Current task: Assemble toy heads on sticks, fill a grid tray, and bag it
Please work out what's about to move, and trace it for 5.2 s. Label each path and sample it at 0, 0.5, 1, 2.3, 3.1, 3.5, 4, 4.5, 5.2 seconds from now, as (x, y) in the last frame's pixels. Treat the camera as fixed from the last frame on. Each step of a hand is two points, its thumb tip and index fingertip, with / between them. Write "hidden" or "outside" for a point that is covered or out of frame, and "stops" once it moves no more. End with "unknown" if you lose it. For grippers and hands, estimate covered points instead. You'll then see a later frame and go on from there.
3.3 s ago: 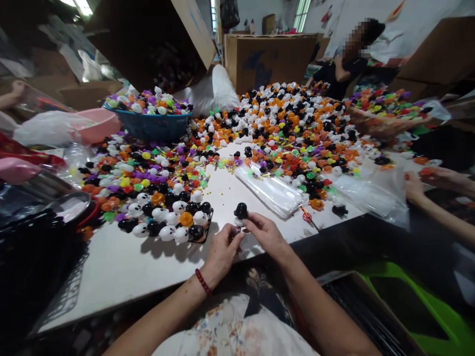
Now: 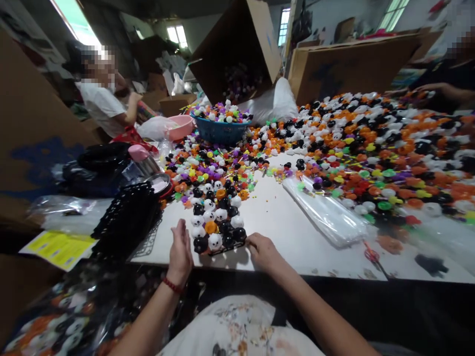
clear plastic bag: hidden hidden hidden hidden hidden (321, 208) (316, 203) (324, 197) (310, 251)
right hand: (250, 241)/(244, 241) (230, 188)/(236, 183) (237, 179)/(239, 176) (318, 213)/(316, 206) (322, 192)/(324, 194) (323, 180)/(327, 187) (323, 203)/(324, 205) (342, 170)/(340, 176) (291, 249)/(290, 255)

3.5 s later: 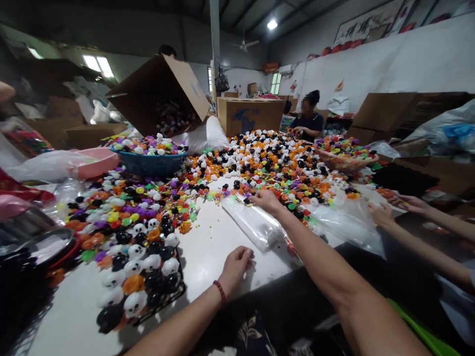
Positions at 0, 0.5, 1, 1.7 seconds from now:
clear plastic bag: (254, 222) (252, 218) (251, 213) (246, 267)
left hand: (253, 246)/(254, 255) (259, 250)/(255, 234) (267, 249)/(262, 229) (241, 257)/(269, 267)
right hand: (250, 198)/(255, 202) (256, 216)/(258, 218) (257, 188)/(258, 193) (227, 273)/(228, 279)

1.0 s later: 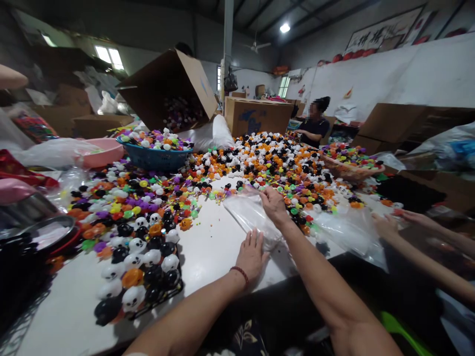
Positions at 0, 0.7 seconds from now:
clear plastic bag: (254, 216) (246, 271)
left hand: (267, 254)/(263, 233) (241, 260)/(269, 273)
right hand: (261, 192)/(261, 197) (227, 276)/(228, 282)

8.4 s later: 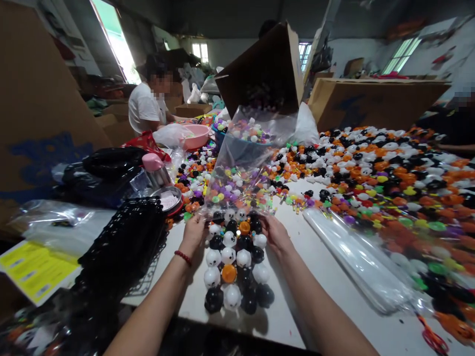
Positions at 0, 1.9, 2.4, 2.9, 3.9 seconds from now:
black grid tray filled with toy heads: (236, 261) (278, 298) (276, 300) (273, 303) (281, 294)
clear plastic bag: (241, 173) (275, 242) (272, 233) (274, 242) (281, 245)
left hand: (209, 212)/(209, 217) (257, 252)/(255, 248) unknown

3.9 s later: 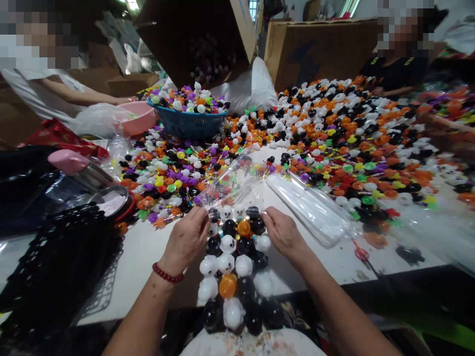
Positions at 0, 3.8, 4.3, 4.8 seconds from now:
black grid tray filled with toy heads: (237, 269) hidden hidden (223, 262)
clear plastic bag: (236, 222) hidden hidden (225, 256)
left hand: (209, 218)/(208, 226) (105, 208)/(112, 208) unknown

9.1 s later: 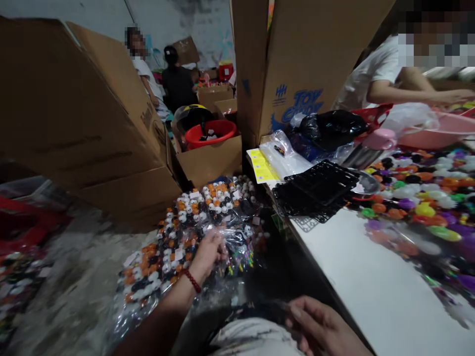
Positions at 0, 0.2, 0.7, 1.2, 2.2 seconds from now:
black grid tray filled with toy heads: (226, 247) (235, 242) (250, 230) (245, 227) (244, 259)
clear plastic bag: (226, 252) (235, 249) (253, 238) (249, 237) (245, 269)
left hand: (225, 234)/(222, 239) (232, 230)/(230, 234) (257, 250)/(260, 247) (259, 257)/(262, 249) (229, 259)/(228, 265)
right hand: (290, 303)/(290, 325) (274, 285)/(276, 297) (271, 240)/(261, 243) unknown

